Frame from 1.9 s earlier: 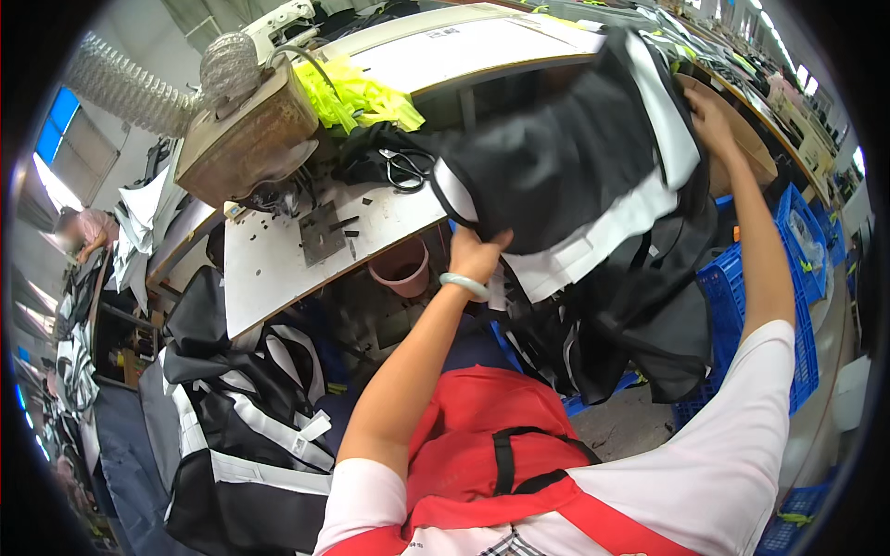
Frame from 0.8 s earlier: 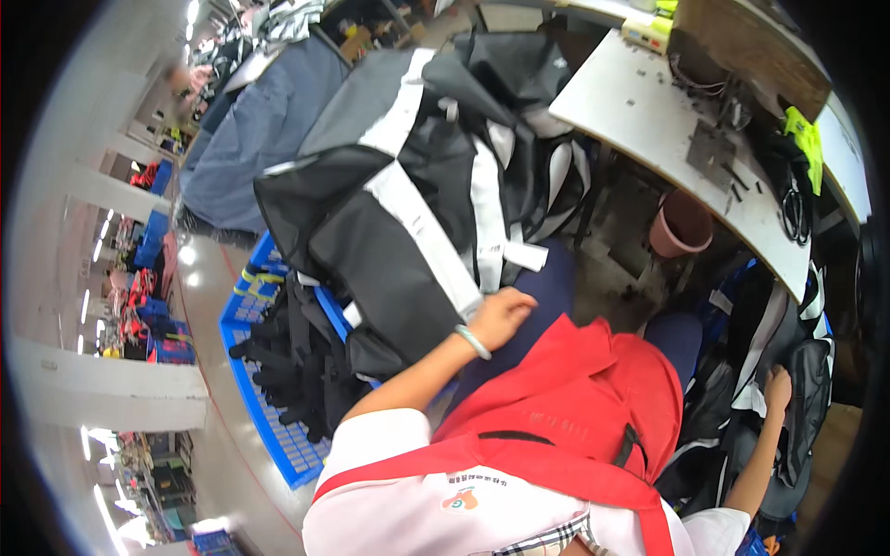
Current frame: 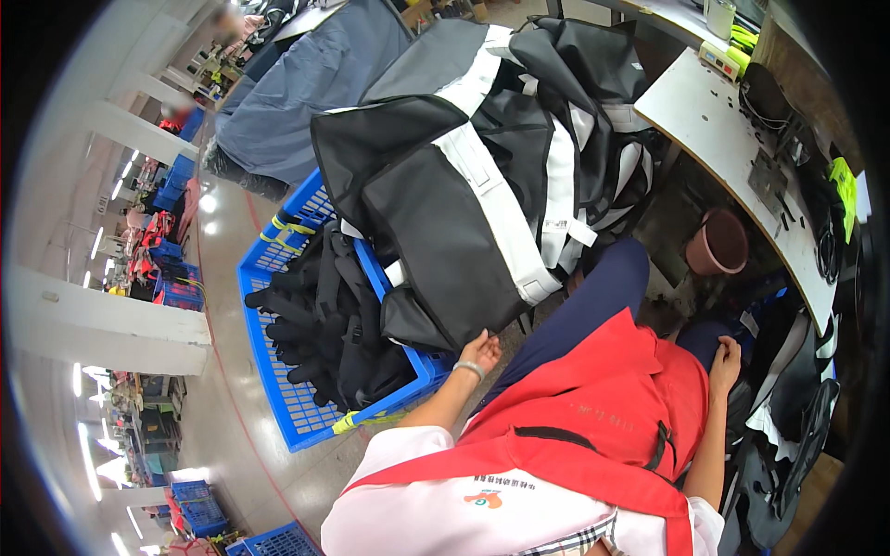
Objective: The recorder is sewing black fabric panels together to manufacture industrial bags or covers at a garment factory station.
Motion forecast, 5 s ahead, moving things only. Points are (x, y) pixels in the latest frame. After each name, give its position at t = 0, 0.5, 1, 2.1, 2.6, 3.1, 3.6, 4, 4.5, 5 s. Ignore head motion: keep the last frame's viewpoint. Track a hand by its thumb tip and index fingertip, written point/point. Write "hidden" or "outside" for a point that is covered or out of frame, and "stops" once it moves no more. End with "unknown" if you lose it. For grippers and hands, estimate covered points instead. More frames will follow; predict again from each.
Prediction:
black fabric panel with white trim: (445, 236) (473, 231) (439, 229) (483, 186) (499, 198) (456, 268) (469, 244) (502, 197) (463, 157) (493, 161)
left hand: (484, 329)/(491, 333) (476, 339)/(486, 358) (307, 172)/(326, 200) (449, 252)/(455, 245) (596, 341)/(602, 335) (504, 176)/(499, 140) (450, 129)/(421, 134) (404, 93)/(401, 90) (564, 353)/(571, 352) (560, 418)/(603, 395)
right hand: (725, 344)/(723, 337) (565, 316)/(579, 265) (494, 339)/(491, 321) (513, 255)/(506, 273) (590, 179)/(573, 176) (500, 372)/(489, 311) (542, 363)/(550, 308) (666, 258)/(669, 230) (712, 216)/(710, 196) (543, 204)/(542, 175)

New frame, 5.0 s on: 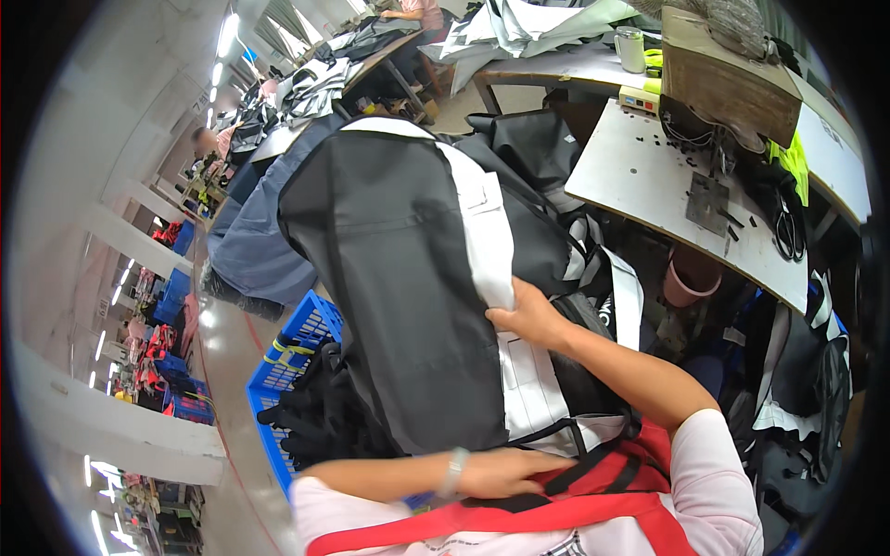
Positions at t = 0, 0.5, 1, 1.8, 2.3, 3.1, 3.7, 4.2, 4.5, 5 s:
black fabric panel with white trim: (431, 299) (453, 343) (574, 328) (610, 306) (621, 306) (616, 305) (523, 344) (418, 383) (461, 340) (490, 323)
left hand: (540, 487)/(576, 459) (486, 198)/(470, 200) (662, 195)/(663, 194) (684, 207)/(681, 206) (702, 185)/(696, 187) (702, 175)/(697, 173) (249, 390)/(248, 362) (270, 488)/(256, 467) (493, 427)/(497, 410) (676, 411)/(672, 403)
right hand: (489, 315)/(486, 287) (545, 393)/(538, 368) (698, 277)/(695, 218) (690, 232)/(677, 215) (698, 222)/(697, 206) (703, 213)/(698, 203) (592, 276)/(584, 267) (520, 378)/(503, 331) (573, 270)/(549, 251) (491, 287)/(486, 203)

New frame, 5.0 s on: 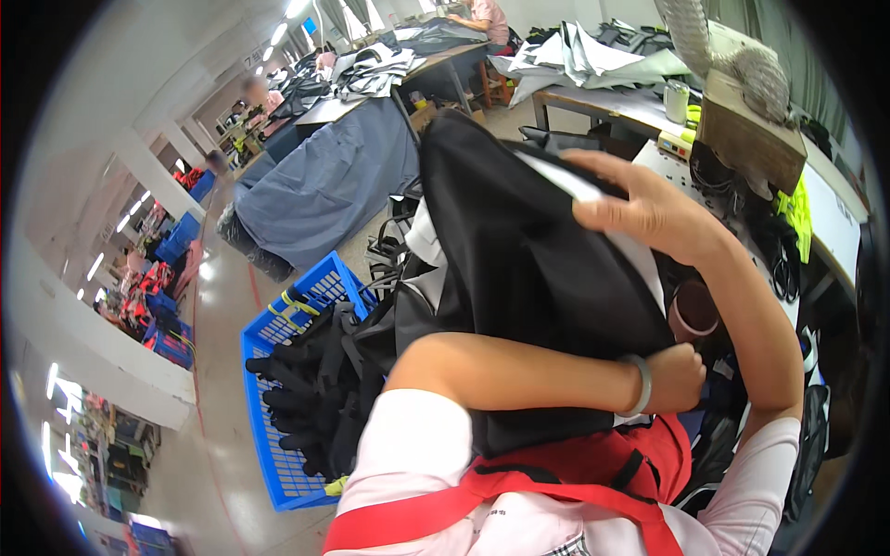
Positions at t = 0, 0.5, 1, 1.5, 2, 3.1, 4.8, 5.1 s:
black fabric panel with white trim: (542, 271) (588, 273) (718, 377) (684, 386) (703, 343) (700, 315) (775, 465) (796, 455)
black fabric panel with mesh pocket: hidden hidden hidden hidden hidden hidden (624, 337) (669, 356)
left hand: (677, 395)/(673, 388) (445, 182)/(436, 161) (688, 299)/(695, 271) (704, 315)/(708, 309) (712, 256)/(714, 255) (717, 225)/(714, 221) (667, 383)/(689, 363) (737, 377)/(747, 357)
right hand: (581, 207)/(566, 168) (727, 362)/(720, 338) unknown

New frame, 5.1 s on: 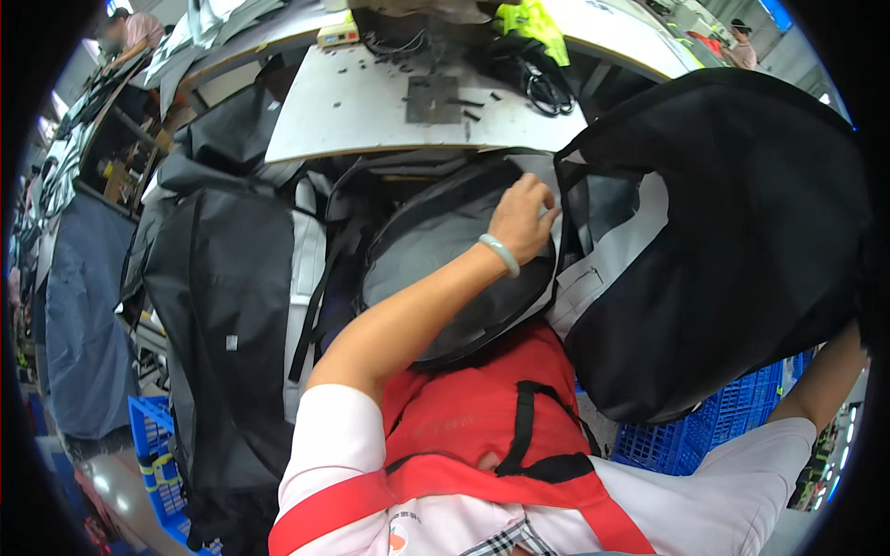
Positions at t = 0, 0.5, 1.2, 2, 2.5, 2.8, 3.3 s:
black fabric panel with white trim: (688, 269) (722, 239) (623, 272) (562, 205) (551, 198) (554, 198) (621, 219)
black fabric panel with mesh pocket: (452, 257) (473, 285) (425, 278) (408, 241) (406, 238) (406, 235) (431, 267)
left hand: (551, 225)/(549, 199) (556, 180)/(537, 195) (417, 194)/(445, 154) (425, 93)/(422, 93) (425, 80)/(424, 78) (422, 74)/(422, 73) (405, 177)/(408, 174)

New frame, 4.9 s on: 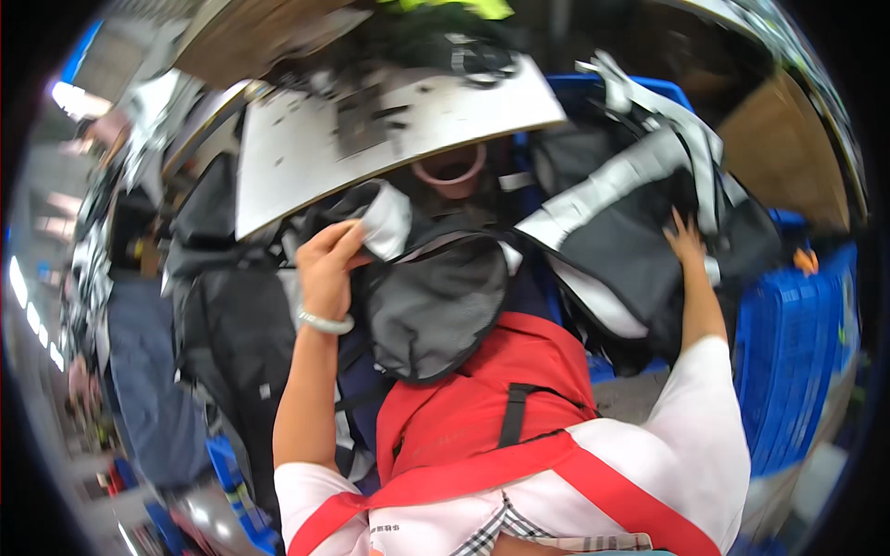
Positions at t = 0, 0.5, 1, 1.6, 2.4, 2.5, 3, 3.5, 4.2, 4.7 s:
black fabric panel with white trim: (633, 229) (662, 144) stops
black fabric panel with mesh pocket: (431, 299) (409, 305) (445, 291) (510, 250) (376, 277) (366, 282) (337, 417) (394, 275) (395, 226) (391, 222)
left hand: (358, 228)/(363, 222) (520, 291)/(522, 289) (487, 289)/(499, 292) (410, 313)/(408, 288) (269, 283)/(246, 259) (262, 282)/(227, 257) (278, 352)/(276, 325) (335, 193)/(344, 187) (322, 131)/(326, 129) (319, 119)/(323, 116)
right hand: (664, 231)/(674, 206) (596, 262)/(584, 217) (557, 246)/(562, 242) (611, 179)/(612, 172) (384, 214)/(383, 205) (365, 201)/(366, 188) (327, 352)/(343, 312) (381, 180)/(393, 173) (349, 116)/(359, 116) (347, 104)/(357, 104)

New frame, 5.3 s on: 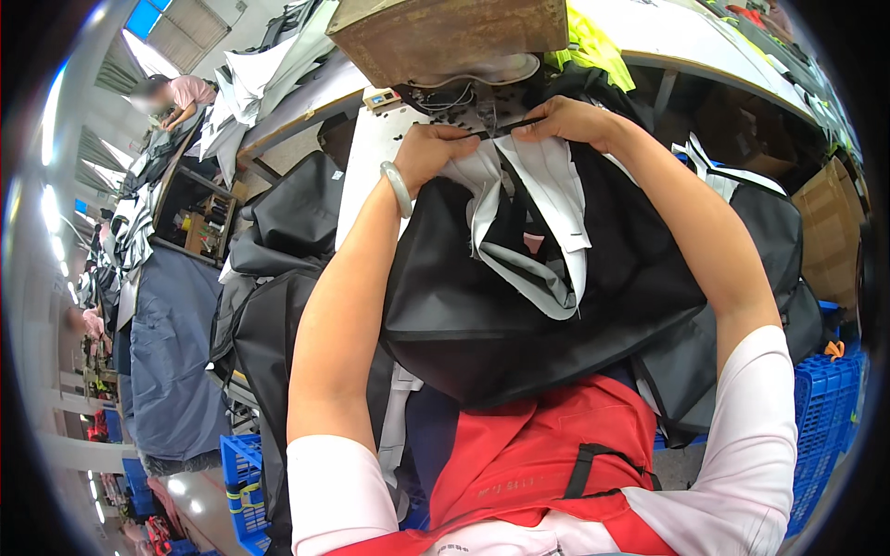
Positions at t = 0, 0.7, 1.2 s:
black fabric panel with mesh pocket: (528, 278) (569, 297) (588, 386)
black fabric panel with white trim: (278, 347) (278, 347) (314, 383)
left hand: (477, 144)/(469, 139) (588, 211)/(579, 212) (427, 307)/(433, 295)
right hand: (515, 141)/(514, 137) (532, 409)/(510, 391) (662, 390)/(683, 405)

